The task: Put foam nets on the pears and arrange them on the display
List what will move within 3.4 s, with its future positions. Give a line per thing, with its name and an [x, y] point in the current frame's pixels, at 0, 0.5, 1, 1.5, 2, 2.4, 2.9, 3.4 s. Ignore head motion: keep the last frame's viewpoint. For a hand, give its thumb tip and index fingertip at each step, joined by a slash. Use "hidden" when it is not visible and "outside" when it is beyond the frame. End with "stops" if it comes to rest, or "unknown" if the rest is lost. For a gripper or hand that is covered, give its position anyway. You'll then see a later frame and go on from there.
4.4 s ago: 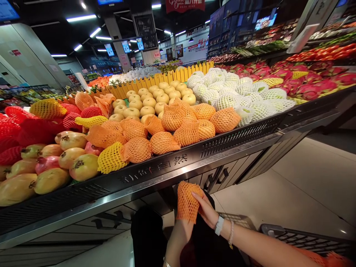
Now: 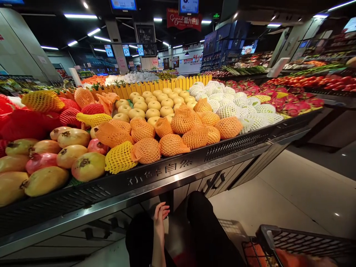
orange foam net: hidden hidden hidden [195, 221] [202, 223] [206, 242] [205, 226] [191, 201]
left hand: [162, 204]/[165, 204] [159, 206]/[163, 205] [172, 206]/[174, 205] [173, 212]/[165, 209] [186, 212]/[180, 206] [189, 215]/[189, 216] [198, 226]/[201, 237] [186, 213]/[189, 210]

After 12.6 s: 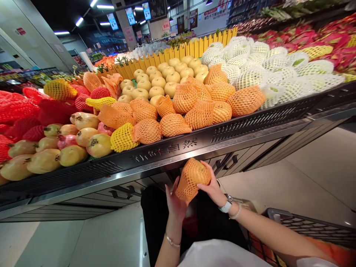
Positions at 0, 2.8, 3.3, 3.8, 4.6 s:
orange foam net: [192, 179] [173, 93] stops
orange foam net: hidden hidden hidden [278, 173] [182, 177]
left hand: [168, 183]/[179, 178] [183, 179]/[190, 177] [181, 188]/[184, 187] [179, 185]/[183, 182] [171, 182]/[172, 182]

